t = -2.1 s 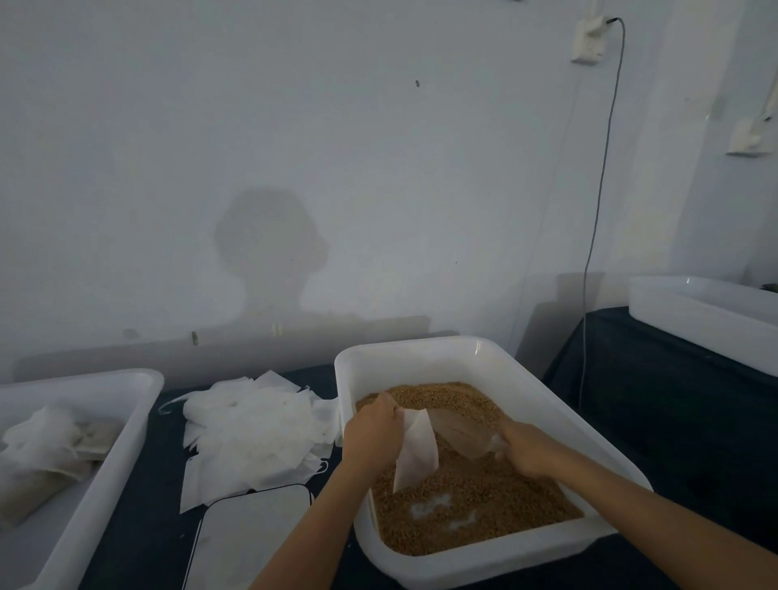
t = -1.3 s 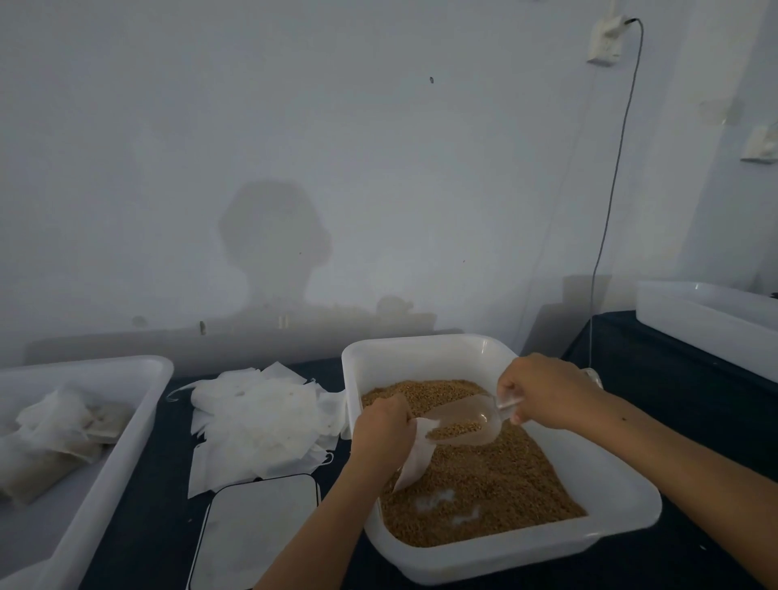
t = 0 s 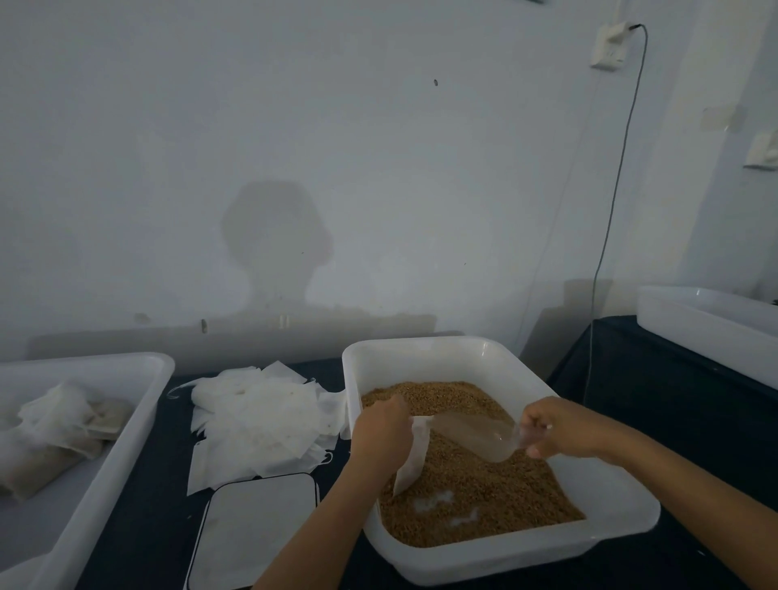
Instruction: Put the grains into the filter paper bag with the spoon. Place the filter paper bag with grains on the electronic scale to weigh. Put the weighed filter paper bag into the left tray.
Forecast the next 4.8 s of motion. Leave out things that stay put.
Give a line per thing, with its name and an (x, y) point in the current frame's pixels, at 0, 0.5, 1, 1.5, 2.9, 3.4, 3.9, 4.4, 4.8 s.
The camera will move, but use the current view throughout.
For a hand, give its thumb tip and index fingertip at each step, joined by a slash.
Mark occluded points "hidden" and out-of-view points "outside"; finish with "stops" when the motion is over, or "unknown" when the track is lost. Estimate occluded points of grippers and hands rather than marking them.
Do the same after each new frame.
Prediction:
clear plastic scoop: (492, 438) (483, 447) (479, 453) stops
white filter paper bag: (413, 453) (419, 436) (341, 404) (263, 485) (264, 504) (264, 504) (261, 509) (94, 452) outside
left hand: (406, 405)/(406, 411) (400, 389)/(401, 402) (312, 350)/(316, 375) (253, 473)/(249, 484) (210, 485)/(195, 469) (239, 470)/(243, 458) (262, 473)/(260, 453) (84, 404)/(88, 398) outside
right hand: (528, 452)/(523, 439) (506, 455)/(508, 421) (347, 388)/(360, 402) (282, 468)/(285, 488) (319, 482)/(310, 464) (310, 483)/(302, 464) (282, 485)/(263, 487) (115, 410)/(94, 416) outside

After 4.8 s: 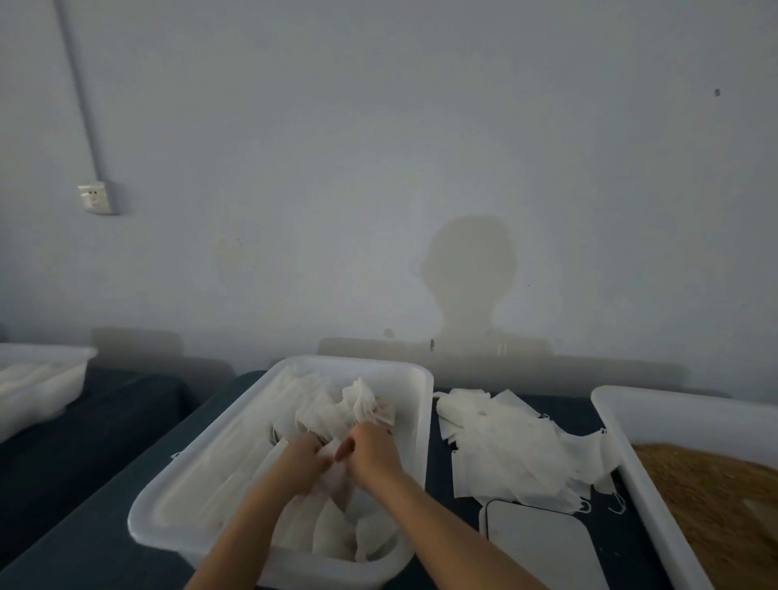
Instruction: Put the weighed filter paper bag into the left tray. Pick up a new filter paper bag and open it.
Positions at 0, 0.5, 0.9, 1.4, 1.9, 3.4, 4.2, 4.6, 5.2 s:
clear plastic scoop: (766, 521) (766, 521) (766, 521) (766, 521) hidden hidden hidden hidden outside
white filter paper bag: (337, 474) (332, 477) (316, 478) (316, 478) (316, 478) hidden hidden hidden hidden
white filter paper bag: hidden hidden hidden (536, 461) (593, 398) outside outside outside outside
left hand: (330, 453)/(323, 454) (322, 434)/(317, 421) (410, 402)/(402, 404) (445, 408)/(443, 415) (567, 418)/(558, 411) outside outside (769, 529)/outside outside/(777, 533)
right hand: (350, 447)/(338, 453) (337, 462)/(329, 449) (513, 411)/(516, 399) (547, 449)/(545, 442) (601, 389)/(601, 382) outside/(766, 542) outside outside outside

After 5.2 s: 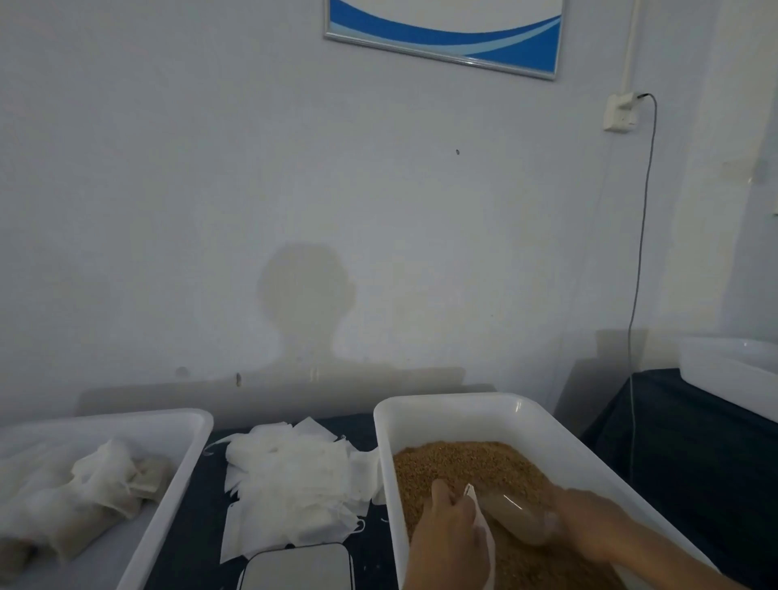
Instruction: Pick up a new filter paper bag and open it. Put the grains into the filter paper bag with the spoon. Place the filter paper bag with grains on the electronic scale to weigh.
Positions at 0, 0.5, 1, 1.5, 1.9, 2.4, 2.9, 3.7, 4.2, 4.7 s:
clear plastic scoop: (532, 523) (529, 522) (479, 495) (521, 477) (542, 493) (541, 496) (531, 500) (560, 497) (519, 505) (486, 482)
white filter paper bag: (484, 541) (493, 526) (478, 520) (457, 554) (458, 542) (471, 533) (469, 539) (464, 548) (462, 541) (454, 523)
left hand: (483, 507)/(472, 506) (516, 540)/(502, 509) (480, 507)/(481, 487) (458, 507)/(461, 502) (470, 504)/(468, 497) (465, 513)/(462, 500) (476, 520)/(473, 513) (456, 506)/(461, 510) (452, 497)/(455, 502) (439, 493)/(449, 494)
right hand: (556, 511)/(546, 504) (543, 489)/(528, 477) (487, 488)/(498, 490) (540, 492)/(558, 488) (572, 506)/(579, 491) (573, 510)/(579, 492) (561, 502)/(562, 480) (588, 489)/(594, 470) (543, 494)/(544, 491) (499, 481)/(506, 483)

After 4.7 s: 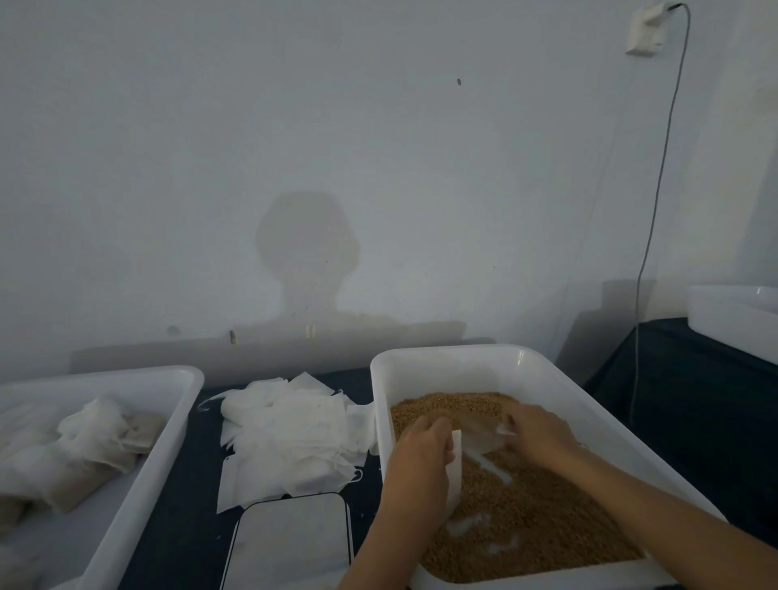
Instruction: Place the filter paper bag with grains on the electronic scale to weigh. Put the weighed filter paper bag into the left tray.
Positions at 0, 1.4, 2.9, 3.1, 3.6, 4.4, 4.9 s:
clear plastic scoop: (486, 433) (529, 433) (494, 481) stops
white filter paper bag: (452, 474) (455, 484) (492, 467) (498, 482) (506, 488) (504, 474) (469, 428)
left hand: (437, 445)/(447, 446) (443, 451)/(452, 458) (461, 460)/(456, 454) (466, 468)/(460, 467) (472, 476)/(461, 475) (485, 436)/(490, 436) (436, 413)/(437, 419)
right hand: (499, 432)/(507, 434) (563, 440)/(571, 424) (498, 504)/(490, 475) (510, 513)/(502, 484) (523, 511)/(508, 483) (502, 508)/(496, 478) (441, 456)/(433, 415)

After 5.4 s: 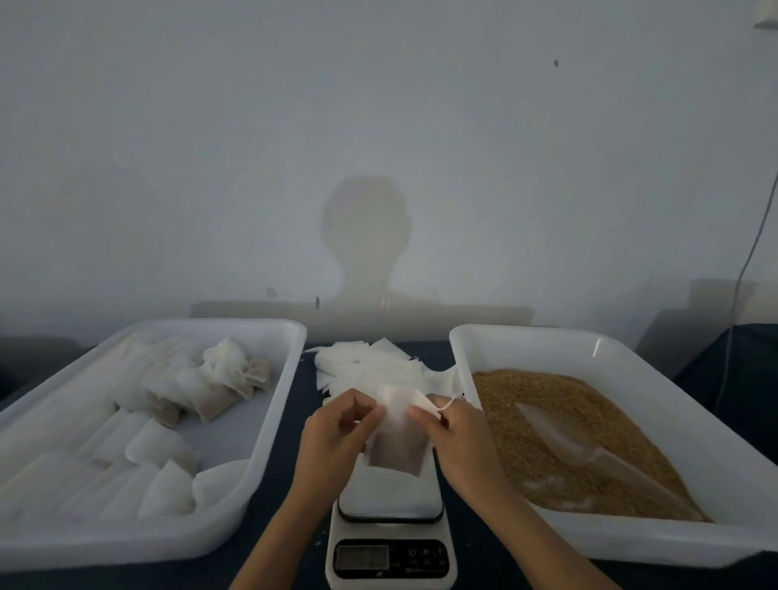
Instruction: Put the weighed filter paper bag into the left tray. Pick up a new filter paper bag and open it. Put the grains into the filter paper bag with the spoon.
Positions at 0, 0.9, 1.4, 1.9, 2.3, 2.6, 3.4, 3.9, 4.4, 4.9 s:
white filter paper bag: (400, 429) (391, 455) (391, 455) (392, 458) (393, 429) (478, 390) (592, 449) (606, 455) (608, 458) (612, 461)
left hand: (378, 411)/(380, 421) (343, 418)/(338, 404) (335, 425)/(333, 418) (381, 425)/(370, 421) (397, 398)/(392, 401) (463, 352)/(462, 354) (576, 420)/(561, 430) (579, 438)/(568, 436) (579, 442)/(572, 440) (586, 451)/(583, 449)
right hand: (409, 402)/(405, 413) (411, 416)/(409, 394) (419, 411)/(413, 397) (407, 425)/(416, 410) (410, 406)/(419, 387) (446, 415)/(462, 374) (598, 477)/(594, 448) (627, 475)/(597, 442) (634, 471)/(602, 441) (635, 470)/(618, 449)

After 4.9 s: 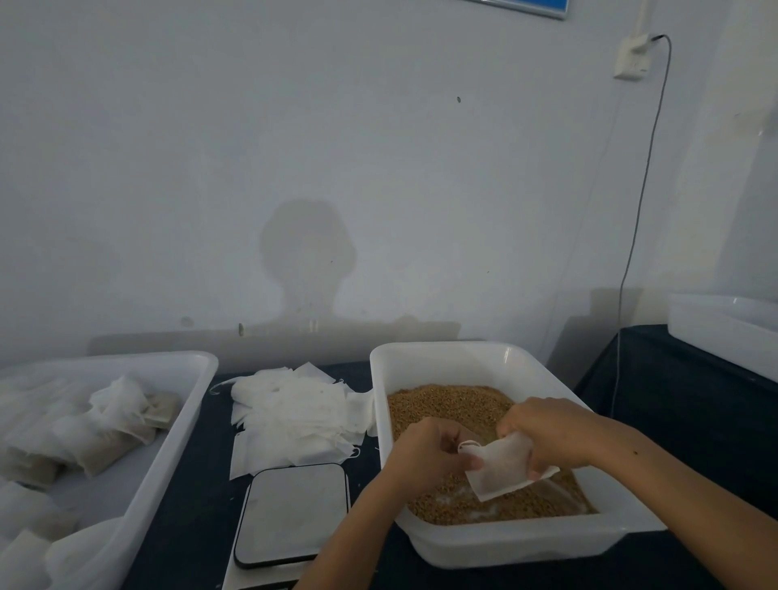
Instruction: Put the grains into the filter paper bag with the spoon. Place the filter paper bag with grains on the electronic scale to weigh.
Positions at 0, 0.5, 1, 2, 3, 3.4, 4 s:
white filter paper bag: (503, 466) (503, 466) (489, 467) (507, 464) (440, 424) (320, 438) (297, 487)
left hand: (482, 459)/(477, 458) (485, 455)/(472, 457) (481, 430)/(470, 434) (469, 469)/(466, 451) (430, 393)/(424, 400) (297, 404)/(293, 415) (276, 463)/(270, 450)
right hand: (524, 472)/(511, 454) (514, 468)/(515, 460) (464, 471)/(473, 457) (486, 470)/(489, 458) (456, 390)/(438, 377) (331, 416)/(336, 426) (309, 449)/(304, 451)

